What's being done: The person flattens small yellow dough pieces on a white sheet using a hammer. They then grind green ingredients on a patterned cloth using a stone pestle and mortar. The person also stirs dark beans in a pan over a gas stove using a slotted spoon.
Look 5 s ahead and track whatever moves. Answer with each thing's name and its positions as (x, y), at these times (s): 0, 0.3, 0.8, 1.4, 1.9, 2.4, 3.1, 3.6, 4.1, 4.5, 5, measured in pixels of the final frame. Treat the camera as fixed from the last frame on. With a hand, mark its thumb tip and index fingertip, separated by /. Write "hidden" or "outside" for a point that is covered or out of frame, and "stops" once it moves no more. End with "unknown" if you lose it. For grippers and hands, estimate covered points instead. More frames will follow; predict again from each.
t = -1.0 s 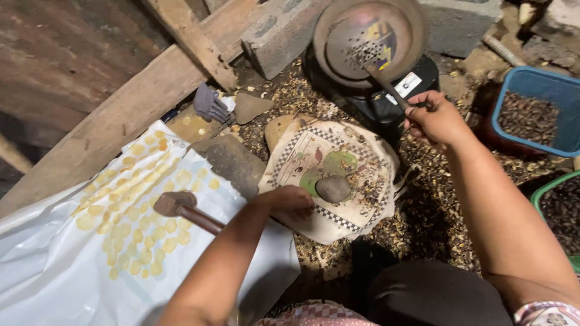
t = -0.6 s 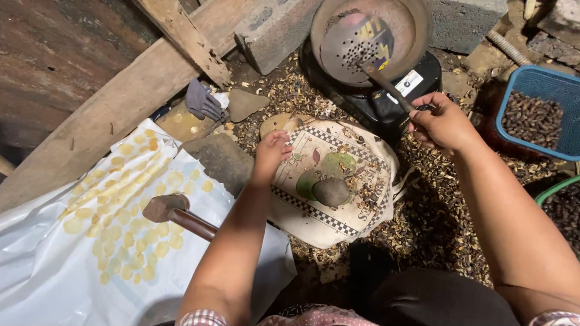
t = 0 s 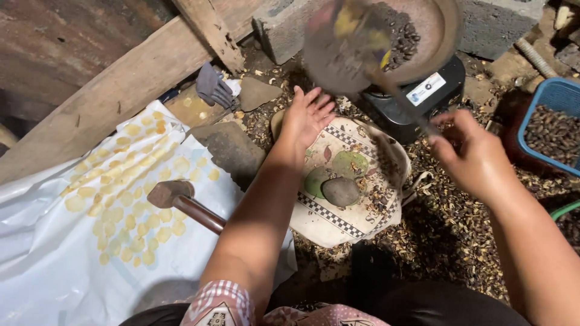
slotted metal spoon with wooden handle: (372, 72) (383, 54) (368, 74) stops
round grey pounding stone: (341, 191) (341, 191) (327, 174) (341, 175) (343, 164) (330, 158) (324, 169) (319, 176) (329, 169) (353, 162) (353, 162)
small roasted seeds: hidden hidden hidden hidden (305, 174) (305, 174) (305, 174) (305, 174) (305, 174) (296, 188) (292, 170)
left hand: (298, 90)/(316, 95) (294, 154)/(300, 146) (279, 179)/(283, 169) (319, 179)/(320, 170) (316, 180)/(312, 171) (312, 172)/(308, 159) (316, 182)/(302, 159) (307, 182)/(298, 158) (320, 189)/(301, 162) (306, 189)/(302, 183) (289, 167)/(297, 159)
right hand: (434, 140)/(434, 124) (417, 99)/(425, 86) (317, 176)/(321, 176) (336, 186)/(340, 166) (340, 175)/(343, 154) (327, 169)/(328, 147) (322, 175)/(326, 156) (319, 185)/(317, 163) (327, 178)/(327, 159) (309, 174)/(306, 170) (310, 169)/(307, 159)

